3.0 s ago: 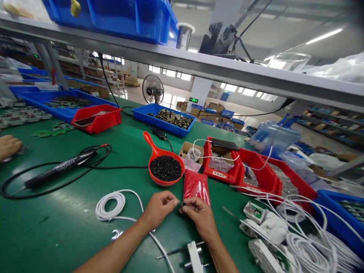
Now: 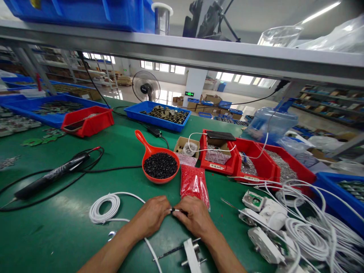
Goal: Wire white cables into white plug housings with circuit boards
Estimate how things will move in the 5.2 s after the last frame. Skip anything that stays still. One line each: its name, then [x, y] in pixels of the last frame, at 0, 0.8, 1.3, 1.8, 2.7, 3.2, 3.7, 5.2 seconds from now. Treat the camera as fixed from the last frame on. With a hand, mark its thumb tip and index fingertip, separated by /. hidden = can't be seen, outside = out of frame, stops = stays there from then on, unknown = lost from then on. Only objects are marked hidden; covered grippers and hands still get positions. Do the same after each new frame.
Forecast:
coiled white cable: [110, 208] [111, 209] [111, 209] [111, 209] [105, 208] [103, 208] [101, 208] [111, 207]
left hand: [170, 209]/[170, 214] [173, 205]/[175, 197] [175, 208]/[181, 204] [175, 207]/[181, 202] [176, 209]/[181, 213] unknown
right hand: [175, 212]/[175, 211] [203, 206]/[199, 203] [200, 204]/[199, 204] [204, 203]/[201, 202] [184, 213]/[179, 205] unknown

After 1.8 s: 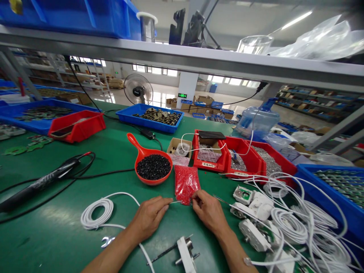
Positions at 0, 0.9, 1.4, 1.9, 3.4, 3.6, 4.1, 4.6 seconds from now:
coiled white cable: [103, 213] [97, 212] [94, 213] [92, 213] [102, 211] stops
left hand: [168, 206]/[174, 201] [169, 208]/[174, 212] unknown
right hand: [196, 201]/[193, 200] [177, 211]/[171, 204] unknown

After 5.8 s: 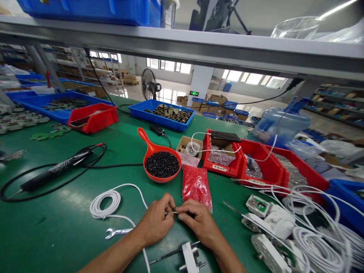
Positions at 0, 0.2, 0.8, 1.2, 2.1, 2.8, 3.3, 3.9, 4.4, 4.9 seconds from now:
coiled white cable: [111, 203] [111, 204] [113, 204] [113, 204] [112, 205] [113, 204] [107, 215] [110, 225] stops
white plug housing with circuit board: [189, 258] [189, 258] [189, 258] [189, 258] [189, 258] [189, 258] [189, 258] [201, 267] [204, 272] [203, 269]
thin dark metal tool: [167, 256] [167, 256] [167, 256] [167, 256] [167, 256] [167, 256] [167, 256] outside outside hidden
small black cable nut: hidden hidden hidden [175, 210] [175, 209] [175, 212] [176, 212] [185, 219] stops
left hand: [169, 213]/[173, 210] [173, 216]/[176, 211] [175, 209]/[176, 214] [175, 208]/[175, 214] [173, 208]/[175, 212] [175, 210]/[170, 217] [171, 219]/[174, 216] outside outside outside
right hand: [179, 215]/[174, 212] [178, 216]/[176, 211] [180, 212]/[179, 210] [182, 211]/[181, 213] [182, 209]/[181, 212] [181, 212]/[179, 216] [204, 214]/[196, 206] outside/[203, 258] outside outside/[209, 270]

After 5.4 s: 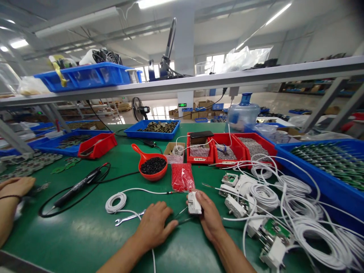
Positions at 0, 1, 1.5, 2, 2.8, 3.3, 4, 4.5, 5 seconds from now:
coiled white cable: [119, 202] [123, 201] [124, 201] [124, 202] [124, 202] [123, 202] [122, 201] [122, 201] [128, 199]
white plug housing with circuit board: [193, 203] [191, 203] [190, 204] [190, 205] [191, 206] [190, 207] [186, 209] [180, 211] [177, 213]
small black cable nut: [168, 193] hidden hidden hidden hidden hidden hidden [168, 210] [170, 214]
left hand: [174, 217]/[170, 215] [180, 192]/[180, 196] [182, 194]/[182, 200] [182, 195]/[184, 200] [180, 197]/[181, 202] [179, 197]/[179, 202] [172, 212]/[177, 201] [167, 210]/[170, 214] [168, 212]/[169, 220]
right hand: [198, 192]/[193, 191] [197, 193]/[192, 190] [196, 193]/[190, 190] [196, 194]/[190, 191] [192, 197]/[188, 191] [190, 199]/[188, 192] [182, 207]/[183, 195] [175, 214]/[177, 198] [174, 214]/[175, 199]

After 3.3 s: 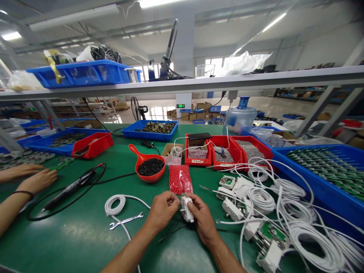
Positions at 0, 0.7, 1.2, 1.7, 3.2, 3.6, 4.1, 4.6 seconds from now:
coiled white cable: [119, 205] [118, 204] [118, 203] [125, 201] [131, 201] stops
white plug housing with circuit board: [187, 209] [183, 212] [176, 213] [175, 213] [178, 213] [181, 216] [179, 215] [178, 215]
left hand: [177, 200]/[177, 205] [169, 216]/[174, 204] [165, 213]/[168, 217] [166, 215]/[166, 224] [171, 217]/[169, 215] [172, 216]/[171, 227] [169, 218]/[168, 223] [168, 217]/[166, 224]
right hand: [188, 202]/[186, 195] [180, 210]/[181, 198] [173, 217]/[175, 201] [172, 218]/[173, 202] [174, 214]/[174, 202] [181, 205]/[174, 203] [175, 220]/[174, 203] [172, 221]/[172, 205]

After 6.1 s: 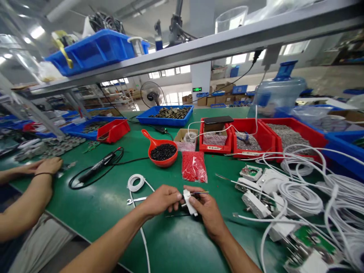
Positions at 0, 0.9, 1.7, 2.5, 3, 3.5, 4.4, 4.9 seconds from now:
white plug housing with circuit board: [190, 202] [188, 209] [188, 206] [190, 206] [187, 205] [184, 204] [186, 204] [185, 209]
small silver wrench: [138, 200] [138, 200] [138, 200] [138, 200] [152, 201] [154, 195] [178, 195] [176, 196]
small black cable nut: [183, 201] hidden hidden [182, 199] [179, 198] [177, 196] [183, 195] [176, 202]
left hand: [184, 195]/[182, 205] [181, 206]/[179, 209] [181, 202]/[181, 205] [156, 198]/[152, 201] [138, 212]/[136, 206] [144, 202]/[149, 201] [172, 198]/[172, 204] [170, 199]/[169, 201]
right hand: [190, 198]/[186, 188] [184, 209]/[183, 198] [185, 202]/[184, 192] [186, 198]/[185, 190] unknown

